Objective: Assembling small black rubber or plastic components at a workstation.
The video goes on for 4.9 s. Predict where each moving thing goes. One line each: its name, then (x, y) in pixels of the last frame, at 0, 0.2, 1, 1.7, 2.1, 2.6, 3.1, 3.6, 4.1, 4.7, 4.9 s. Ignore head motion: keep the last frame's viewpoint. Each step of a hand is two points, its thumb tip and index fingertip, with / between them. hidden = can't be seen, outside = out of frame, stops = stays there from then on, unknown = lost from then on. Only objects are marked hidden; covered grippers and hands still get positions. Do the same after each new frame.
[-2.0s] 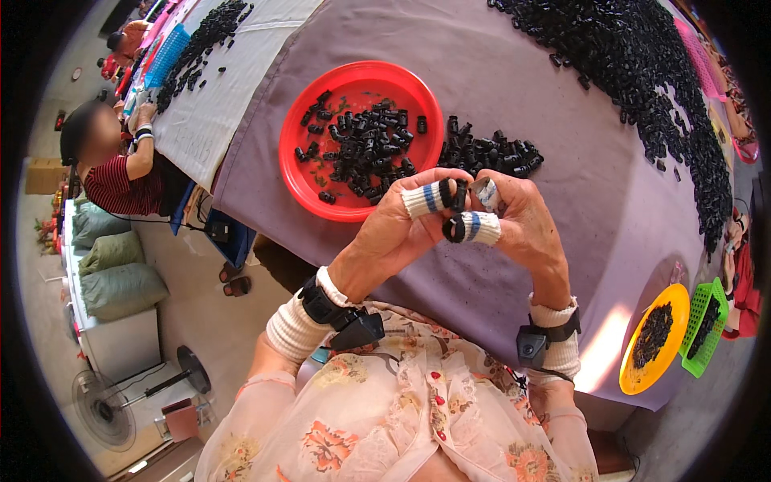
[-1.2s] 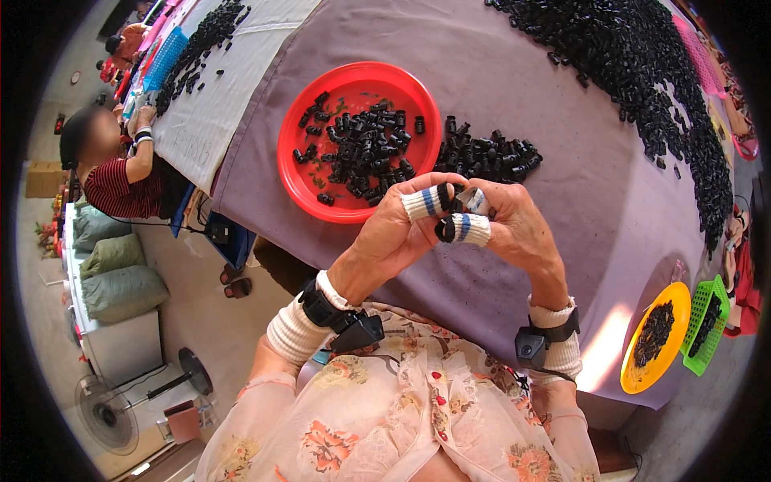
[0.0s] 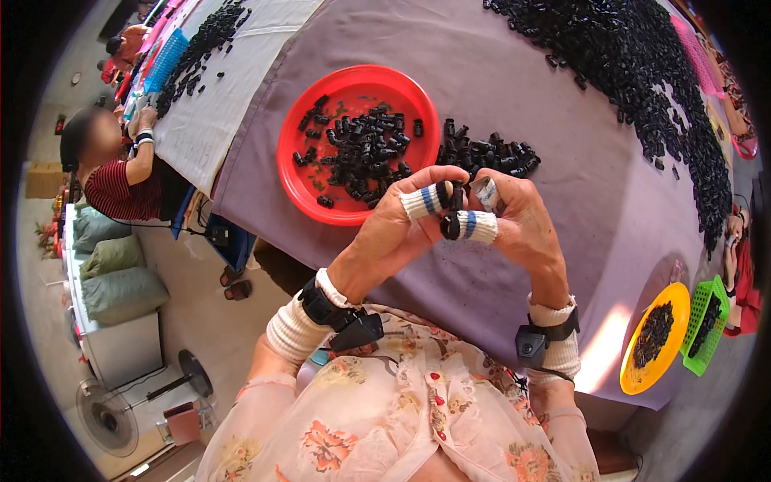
small tape-wrapped trimming blade: (484, 190) (478, 193) (469, 201) (467, 205) (473, 200) (475, 200) (484, 206) (559, 168) (544, 168) (516, 179) (502, 173)
small black cylindrical component: (457, 196) (458, 199) (454, 208) (449, 210) (452, 203) (456, 206) (467, 211) hidden hidden hidden hidden
small black cylindrical component: hidden hidden hidden hidden hidden hidden hidden hidden (529, 176) (477, 193) (464, 185)
left hand: (438, 183)/(460, 171) (436, 186)/(460, 173) (438, 200)/(460, 183) (437, 201)/(453, 187) (434, 195)/(451, 180) (444, 194)/(455, 184) (452, 205)/(456, 193) (306, 149)/(315, 134) (385, 172)/(397, 166) (471, 203)/(474, 180) (460, 193)/(463, 174)
right hand: (452, 221)/(474, 208) (451, 224)/(473, 213) (444, 229)/(464, 217) (440, 236)/(457, 217) (437, 232)/(454, 215) (441, 225)/(464, 209) (453, 224)/(467, 211) (545, 175)/(545, 168) (541, 177)/(540, 165) (487, 189)/(478, 185) (477, 177)/(473, 176)

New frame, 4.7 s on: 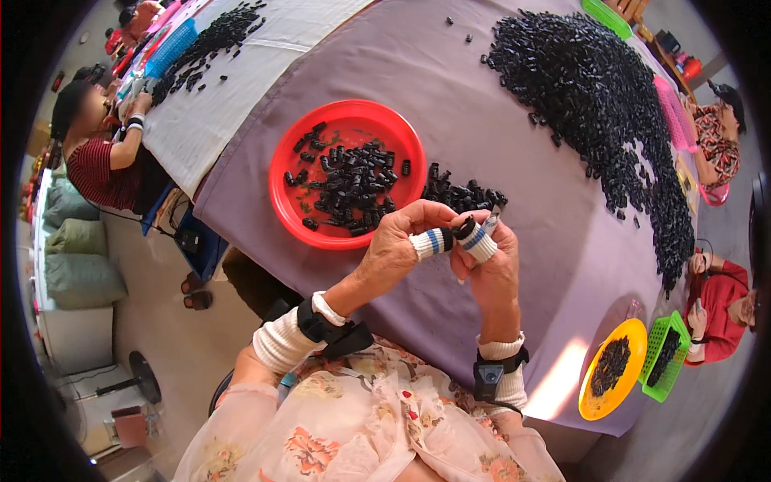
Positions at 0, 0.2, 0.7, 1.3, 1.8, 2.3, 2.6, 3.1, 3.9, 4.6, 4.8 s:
small tape-wrapped trimming blade: (492, 222) (480, 215) (476, 218) (457, 228) (450, 230) (467, 229) (465, 235) (464, 224) (454, 237) (451, 235) (448, 236)
small black cylindrical component: (457, 231) (446, 223) (425, 208) (431, 223) (434, 233) (433, 229) (429, 226) (429, 235) (428, 228) (428, 232) (427, 235)
left hand: (450, 240)/(454, 220) (442, 230)/(446, 214) (411, 204)/(432, 191) (413, 213)/(437, 204) (416, 220)/(437, 210) (416, 218)/(433, 209) (414, 214)/(428, 208) (417, 236)/(427, 224) (408, 219)/(424, 215) (411, 224)/(431, 217) (411, 226)/(430, 217)
right hand: (466, 228)/(458, 224) (459, 217)/(454, 216) (449, 226)/(454, 227) (427, 246)/(453, 241) (423, 255)/(445, 245) (432, 249)/(446, 237) (433, 248)/(444, 237) (440, 236)/(446, 237) (428, 257)/(445, 249) (423, 257)/(442, 251) (422, 257)/(438, 250)

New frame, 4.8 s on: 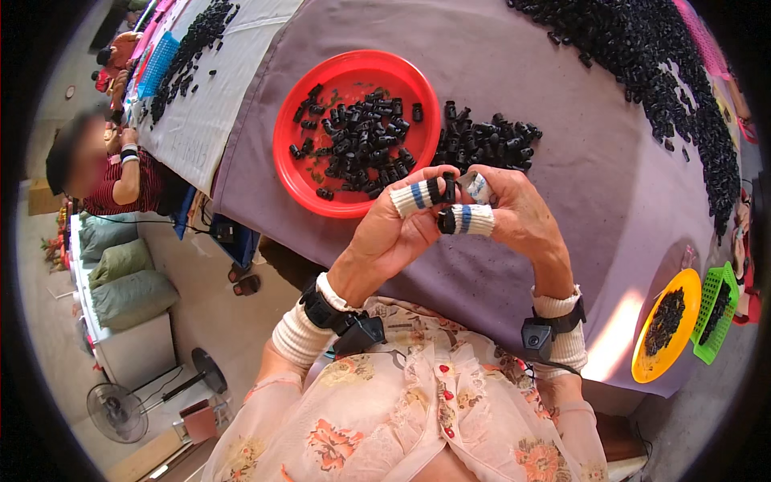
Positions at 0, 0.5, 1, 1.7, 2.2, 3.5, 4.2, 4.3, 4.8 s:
left hand: (428, 180)/(450, 166) (422, 180)/(448, 168) (429, 181)/(449, 171) (423, 185)/(448, 170) (428, 185)/(449, 175) (430, 184)/(449, 175) (427, 184)/(441, 173) (432, 184)/(442, 176) (427, 188)/(444, 181)
right hand: (445, 216)/(467, 204) (440, 218)/(460, 205) (441, 220)/(459, 209) (450, 221)/(461, 207) (442, 226)/(460, 208) (438, 226)/(456, 215) (446, 217)/(458, 177) (443, 217)/(457, 180) (447, 219)/(456, 184)

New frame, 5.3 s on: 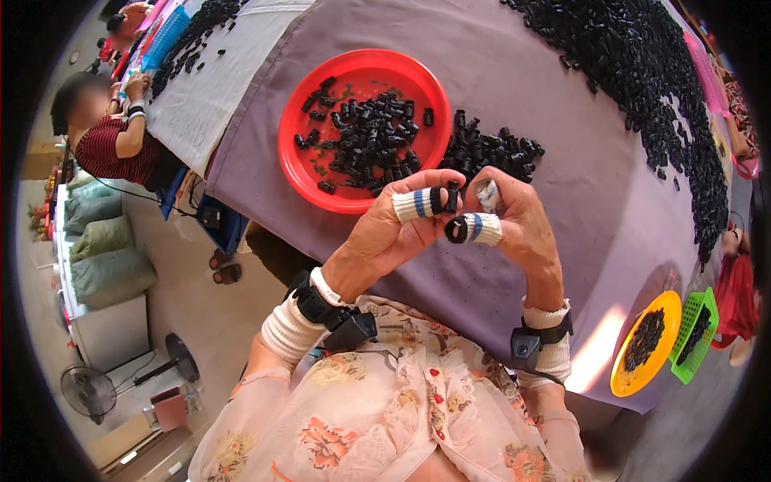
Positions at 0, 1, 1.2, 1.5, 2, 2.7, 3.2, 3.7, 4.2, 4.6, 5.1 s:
small tape-wrapped trimming blade: (487, 194) (474, 198) (475, 198) (476, 197) (472, 199) (479, 201) (475, 201) (472, 203) (488, 200) (548, 195) (524, 188)
left hand: (431, 186)/(455, 173) (439, 193)/(458, 177) (444, 190)/(460, 179) (445, 193)/(459, 182) (442, 193)/(454, 183) (444, 194)/(458, 183) (444, 194)/(456, 184) (445, 190)/(457, 181) (431, 187)/(451, 177) (329, 114)/(339, 94) (413, 155)/(431, 154)
right hand: (453, 221)/(473, 204) (447, 225)/(469, 209) (447, 226)/(469, 209) (445, 228)/(474, 211) (445, 226)/(461, 214) (447, 226)/(465, 218) (444, 226)/(461, 217) (443, 230)/(455, 219) (456, 227)/(480, 220) (533, 203)/(532, 195) (522, 195)/(524, 186)

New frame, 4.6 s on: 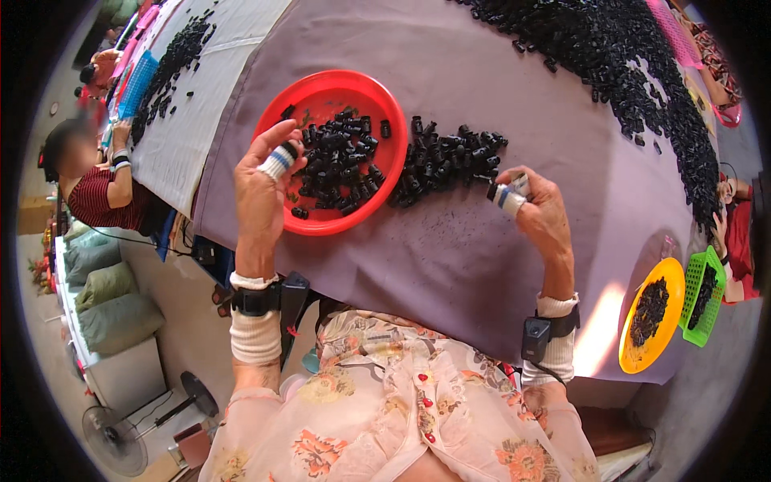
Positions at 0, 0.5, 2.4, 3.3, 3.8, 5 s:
small tape-wrapped trimming blade: (518, 184) (495, 181) (463, 191) (467, 195) (464, 194) (447, 197)
small black cylindrical component: hidden (479, 187) (428, 194) (430, 194) (430, 191) (430, 203)
left hand: (286, 144)/(293, 123) (368, 171)/(386, 167) (398, 184)/(424, 172) (404, 186)/(421, 166) (406, 186)/(425, 168) (408, 191)/(426, 180)
right hand: (503, 196)/(501, 187) (494, 188)/(494, 179) (426, 222)/(457, 210) (429, 213)/(445, 198) (429, 215)/(446, 204) (416, 230)/(445, 214)

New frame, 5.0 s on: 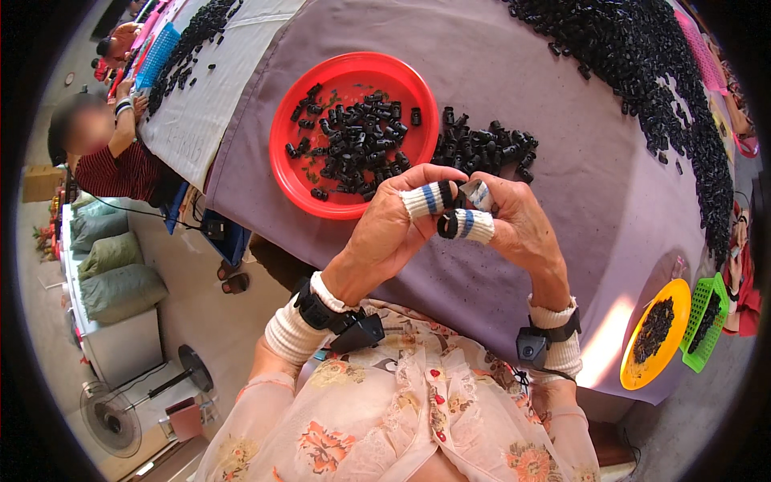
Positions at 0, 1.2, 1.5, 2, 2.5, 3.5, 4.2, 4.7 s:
left hand: (440, 183)/(458, 173) (431, 177)/(454, 171) (434, 182)/(451, 173) (440, 186)/(454, 177) (437, 190)/(450, 181) (426, 189)/(448, 173) (435, 192)/(451, 174) (435, 195)/(448, 177)
right hand: (444, 223)/(473, 211) (441, 226)/(472, 213) (440, 227)/(469, 215) (441, 228)/(468, 214) (439, 231)/(459, 215) (439, 232)/(465, 216) (436, 234)/(466, 219) (435, 238)/(470, 215)

